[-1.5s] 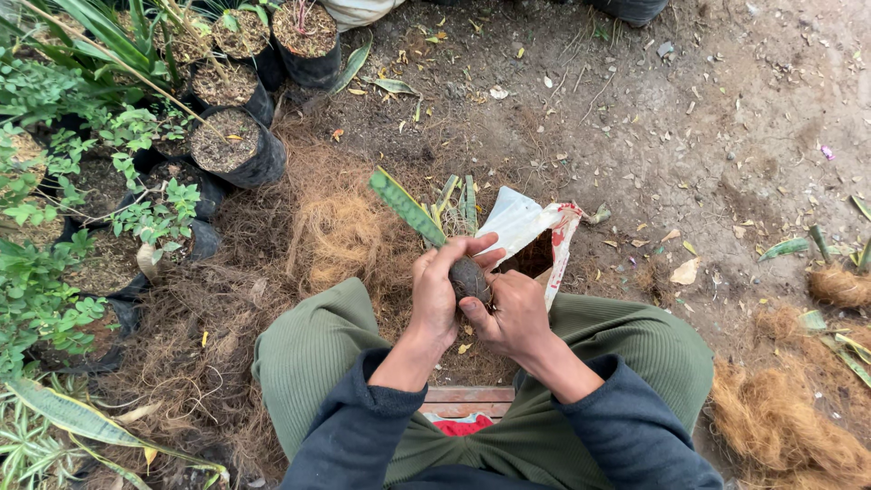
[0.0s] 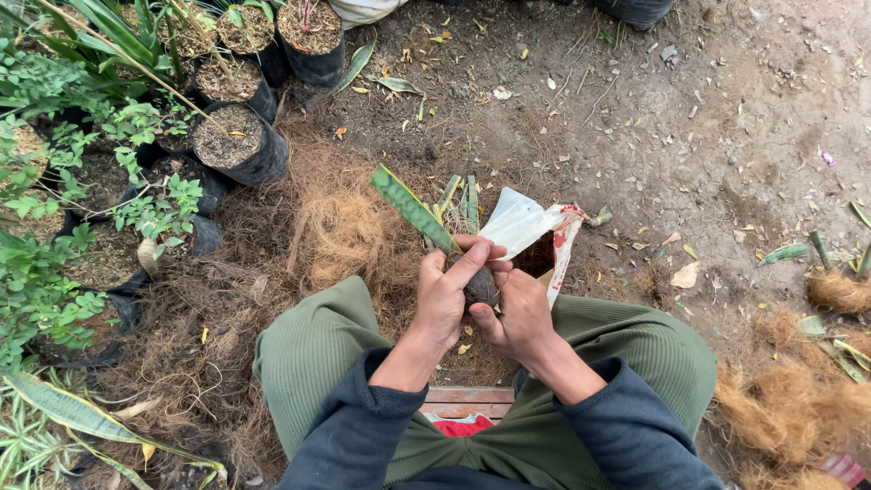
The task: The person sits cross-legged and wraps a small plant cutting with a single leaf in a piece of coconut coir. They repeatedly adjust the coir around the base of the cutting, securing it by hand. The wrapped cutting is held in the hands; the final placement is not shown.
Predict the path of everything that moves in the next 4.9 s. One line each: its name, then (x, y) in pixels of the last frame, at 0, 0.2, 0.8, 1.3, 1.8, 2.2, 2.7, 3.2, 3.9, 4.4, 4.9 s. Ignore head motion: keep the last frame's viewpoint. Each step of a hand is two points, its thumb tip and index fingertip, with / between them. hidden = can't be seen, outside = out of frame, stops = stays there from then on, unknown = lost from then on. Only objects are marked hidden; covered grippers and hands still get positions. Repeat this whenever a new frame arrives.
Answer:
snake plant cutting with dark root ball: (475, 280) (475, 280) (480, 294) (465, 290) (455, 287) (453, 290) (453, 292) (456, 293) (458, 296) (457, 289) (462, 289)
left hand: (482, 243)/(489, 241) (480, 248)/(486, 242) (476, 256)/(487, 276) (434, 246)/(460, 274) (415, 244)/(446, 273) (412, 242)/(442, 275) (413, 244)/(445, 280) (423, 250)/(453, 278) (433, 255)/(462, 282) (423, 250)/(455, 272) (428, 248)/(459, 269)
right hand: (470, 309)/(488, 289) (470, 308)/(484, 276) (515, 300)/(471, 294) (470, 332)/(502, 274) (450, 321)/(483, 284) (455, 321)/(477, 280) (477, 317)/(479, 286) (481, 304)/(481, 286) (484, 297)/(484, 288) (454, 320)/(470, 279) (454, 323)/(472, 279)

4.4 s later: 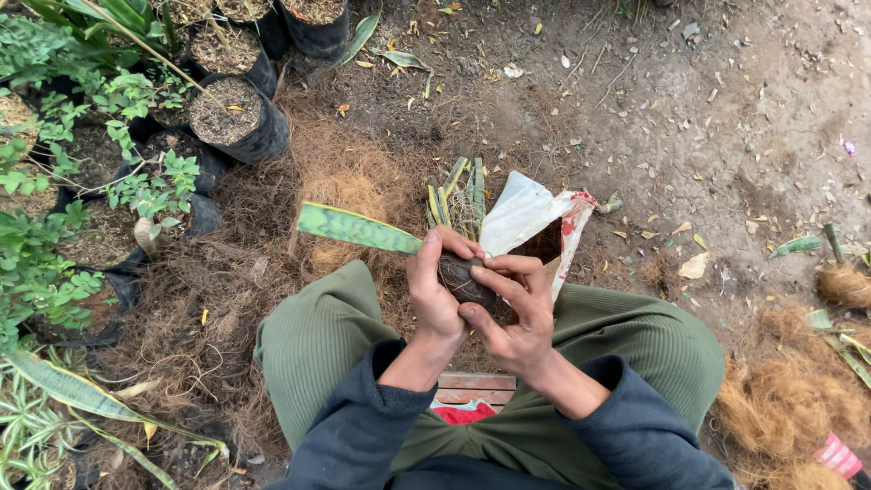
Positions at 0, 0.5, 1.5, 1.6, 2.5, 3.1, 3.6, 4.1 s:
snake plant cutting with dark root ball: (463, 278) (467, 278) (463, 260) (464, 262) (463, 260) (464, 263) (471, 262) (471, 267)
left hand: (428, 237)/(460, 259) (434, 235)/(465, 257) (437, 216)/(444, 231) (436, 215)/(450, 233) (433, 216)/(461, 236) (435, 213)/(460, 237) (454, 216)/(464, 232) (455, 222)/(459, 236)
right hand: (458, 309)/(476, 268) (458, 312)/(478, 267) (467, 288)/(483, 268) (465, 289)/(482, 270) (467, 288)/(478, 263) (471, 293)/(472, 265) (470, 293)/(511, 256) (484, 295)/(485, 286)

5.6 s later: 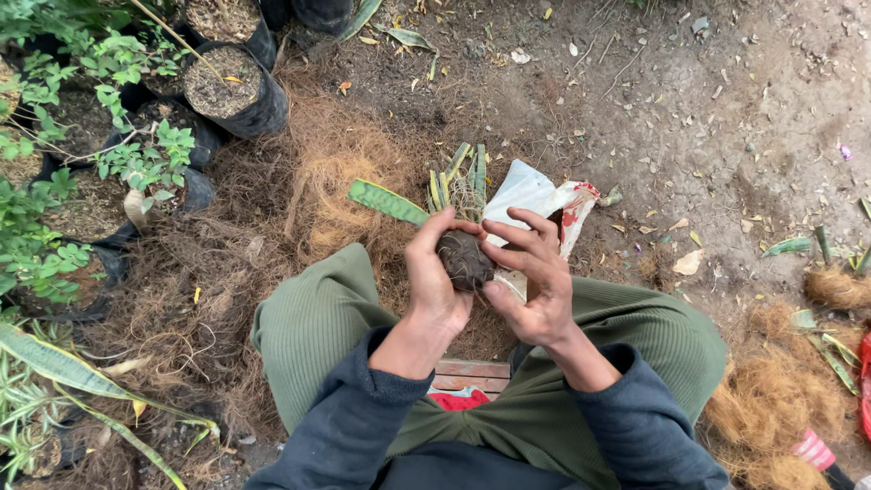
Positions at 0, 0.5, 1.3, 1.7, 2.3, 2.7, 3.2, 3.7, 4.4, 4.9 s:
snake plant cutting with dark root ball: (463, 257) (464, 250) (466, 247) (470, 250) (463, 252) (464, 252) (465, 258) (466, 260) (469, 263) (478, 270)
left hand: (444, 211)/(461, 226) (430, 198)/(449, 213) (444, 203)/(459, 213) (449, 206)/(463, 218) (434, 202)/(460, 220) (430, 206)/(459, 220) (439, 208)/(467, 224) (439, 208)/(472, 226) (449, 213)/(473, 226) (471, 220)/(488, 236)
right hand: (484, 287)/(486, 246) (483, 275)/(488, 240) (478, 284)/(486, 249) (488, 279)/(492, 249) (479, 287)/(489, 258) (479, 289)/(492, 250) (483, 296)/(483, 260) (487, 298)/(481, 273) (485, 298)/(478, 268) (497, 307)/(484, 269)

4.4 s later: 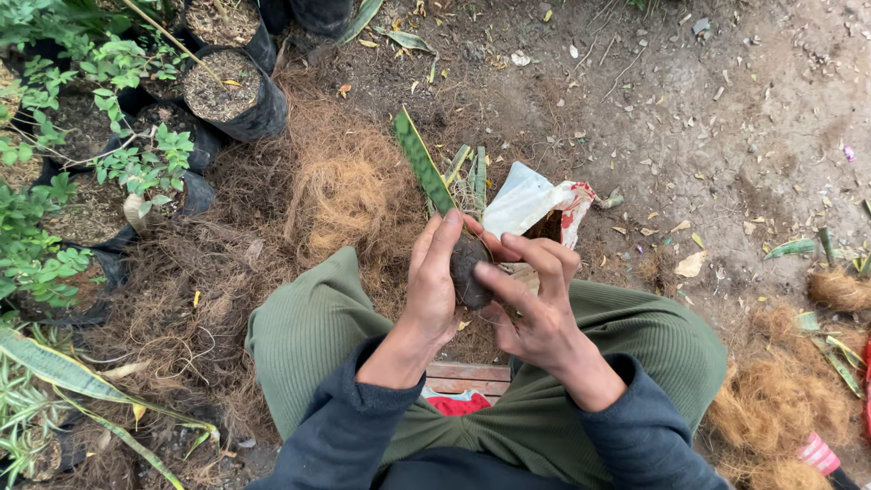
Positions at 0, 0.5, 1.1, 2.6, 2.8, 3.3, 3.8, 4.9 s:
left hand: (448, 217)/(472, 230) (470, 224)/(487, 240) (466, 234)/(469, 227) (466, 256)/(476, 220) (452, 242)/(475, 220) (475, 262)/(475, 214) (465, 258)/(479, 218) (483, 266)/(485, 216)
right hand: (484, 302)/(477, 272) (496, 311)/(483, 274) (491, 294)/(513, 263) (484, 296)/(502, 267) (492, 296)/(491, 275) (494, 288)/(506, 264) stops

